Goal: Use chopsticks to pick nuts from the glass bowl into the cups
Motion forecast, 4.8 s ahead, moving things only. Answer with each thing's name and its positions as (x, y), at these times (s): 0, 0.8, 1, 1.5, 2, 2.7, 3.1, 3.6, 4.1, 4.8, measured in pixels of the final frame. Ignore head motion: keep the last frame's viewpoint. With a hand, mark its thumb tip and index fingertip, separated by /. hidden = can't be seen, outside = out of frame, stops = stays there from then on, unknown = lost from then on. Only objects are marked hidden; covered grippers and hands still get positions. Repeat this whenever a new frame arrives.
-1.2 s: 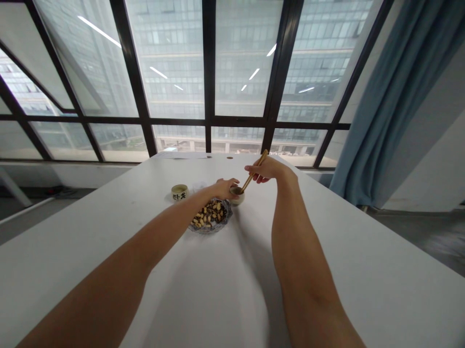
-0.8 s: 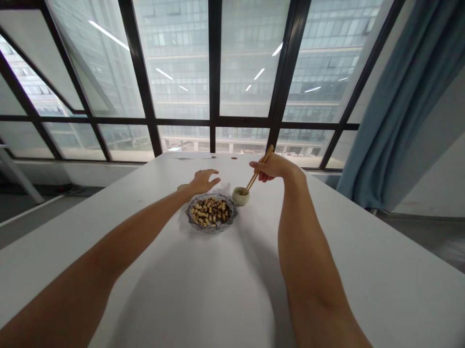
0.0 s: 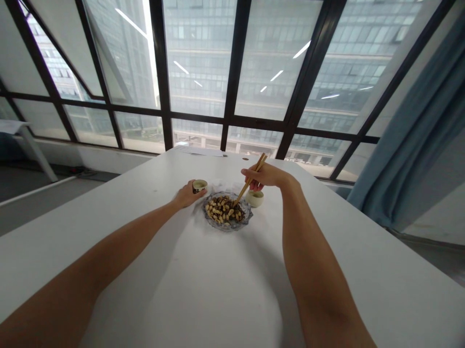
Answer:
right hand: (239, 171)/(247, 183) (235, 178)/(247, 188) (236, 169)/(244, 180) (238, 162)/(243, 177) (236, 163)/(241, 177) (235, 167)/(242, 178) (241, 164)/(246, 176) (241, 163)/(246, 175) (237, 162)/(243, 176) (238, 164)/(244, 176)

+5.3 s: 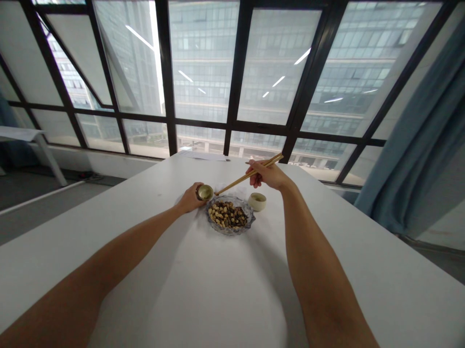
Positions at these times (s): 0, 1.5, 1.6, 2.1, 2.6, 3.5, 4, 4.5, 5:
wooden chopsticks: (250, 174) (264, 171) (265, 169) (253, 172) (254, 175) (259, 175) (260, 175) (261, 173) (262, 169)
green cup with black characters: (204, 193) hidden hidden hidden (197, 187) (200, 190) stops
pale nut: hidden hidden hidden hidden hidden (233, 199) (232, 197) (233, 193) (228, 187)
left hand: (208, 201)/(204, 185) (222, 193)/(225, 174) (221, 191)/(228, 173) (224, 191)/(229, 174) (226, 192)/(223, 178) (206, 195)/(196, 183) (206, 195)/(199, 186) stops
right hand: (246, 158)/(248, 174) (257, 160)/(261, 172) (258, 157)/(261, 170) (244, 162)/(248, 173) (244, 164)/(251, 178) (250, 162)/(256, 177) (252, 160)/(256, 175) (253, 158)/(257, 173) (261, 154)/(260, 168)

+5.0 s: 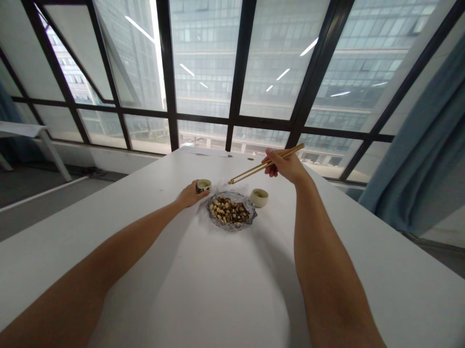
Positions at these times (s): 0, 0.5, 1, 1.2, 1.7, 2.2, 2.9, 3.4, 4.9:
wooden chopsticks: (267, 163) (267, 160) (263, 159) (254, 161) (245, 169) (246, 177) (250, 177) (250, 178) (262, 168)
pale nut: (231, 182) (232, 177) (226, 173) (220, 178) hidden hidden hidden hidden hidden
right hand: (266, 148)/(264, 163) (267, 144)/(264, 160) (262, 143)/(259, 158) (250, 145)/(248, 161) (237, 153)/(242, 169) (233, 171)/(244, 181) (236, 173)/(248, 181) (236, 177)/(247, 183) (251, 157)/(258, 171)

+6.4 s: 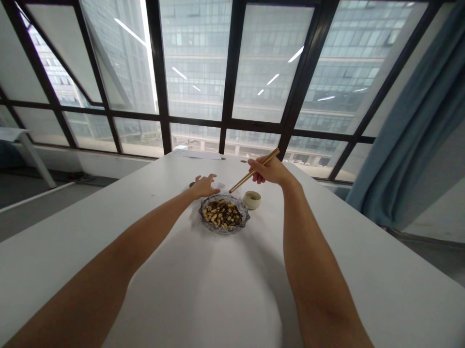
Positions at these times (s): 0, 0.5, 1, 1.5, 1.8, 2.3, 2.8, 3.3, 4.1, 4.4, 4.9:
wooden chopsticks: (254, 171) (254, 166) (250, 170) (248, 181) (253, 182) (243, 182) (247, 181) (239, 187) (247, 178) (246, 181) (243, 182)
left hand: (219, 191)/(217, 177) (218, 190)/(225, 174) (222, 189)/(220, 175) (213, 187)/(210, 178) (202, 191)/(195, 178) (204, 195)/(192, 181) stops
right hand: (244, 160)/(251, 172) (244, 154)/(248, 167) (242, 156)/(247, 171) (240, 174)/(246, 183) (244, 174)/(251, 184) (228, 180)/(240, 188) (231, 179)/(242, 188) (224, 187)/(239, 192) (235, 171)/(245, 182) (232, 175)/(244, 185) (231, 178)/(242, 187)

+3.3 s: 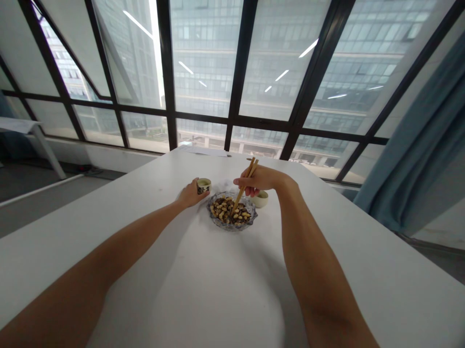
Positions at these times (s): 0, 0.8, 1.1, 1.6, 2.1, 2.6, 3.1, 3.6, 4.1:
wooden chopsticks: (244, 186) (252, 177) (250, 180) (248, 181) (244, 181) (247, 180) (248, 180) (249, 180) (256, 174)
right hand: (229, 185)/(243, 191) (240, 170)/(250, 181) (237, 174)/(249, 184) (236, 176)/(247, 186) (233, 177)/(243, 187) (238, 176)/(246, 187) (238, 174)/(247, 185) (238, 175)/(247, 185) (245, 164)/(253, 177)

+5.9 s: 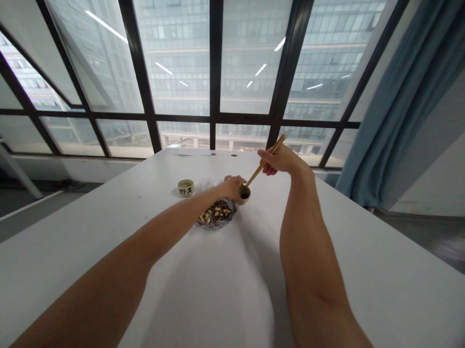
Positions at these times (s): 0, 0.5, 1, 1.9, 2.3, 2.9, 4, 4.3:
wooden chopsticks: (265, 160) (261, 168) (244, 167) (237, 165) (238, 164) (235, 180) (227, 175) (222, 186)
left hand: (244, 203)/(246, 186) (245, 198)/(241, 189) (202, 179)/(202, 174) (193, 193)/(184, 180) stops
right hand: (256, 153)/(261, 164) (253, 163)/(259, 172) (235, 160)/(241, 170) (226, 159)/(234, 169) (227, 157)/(235, 168) (221, 175)/(234, 182) (214, 170)/(225, 179) (207, 183)/(222, 189)

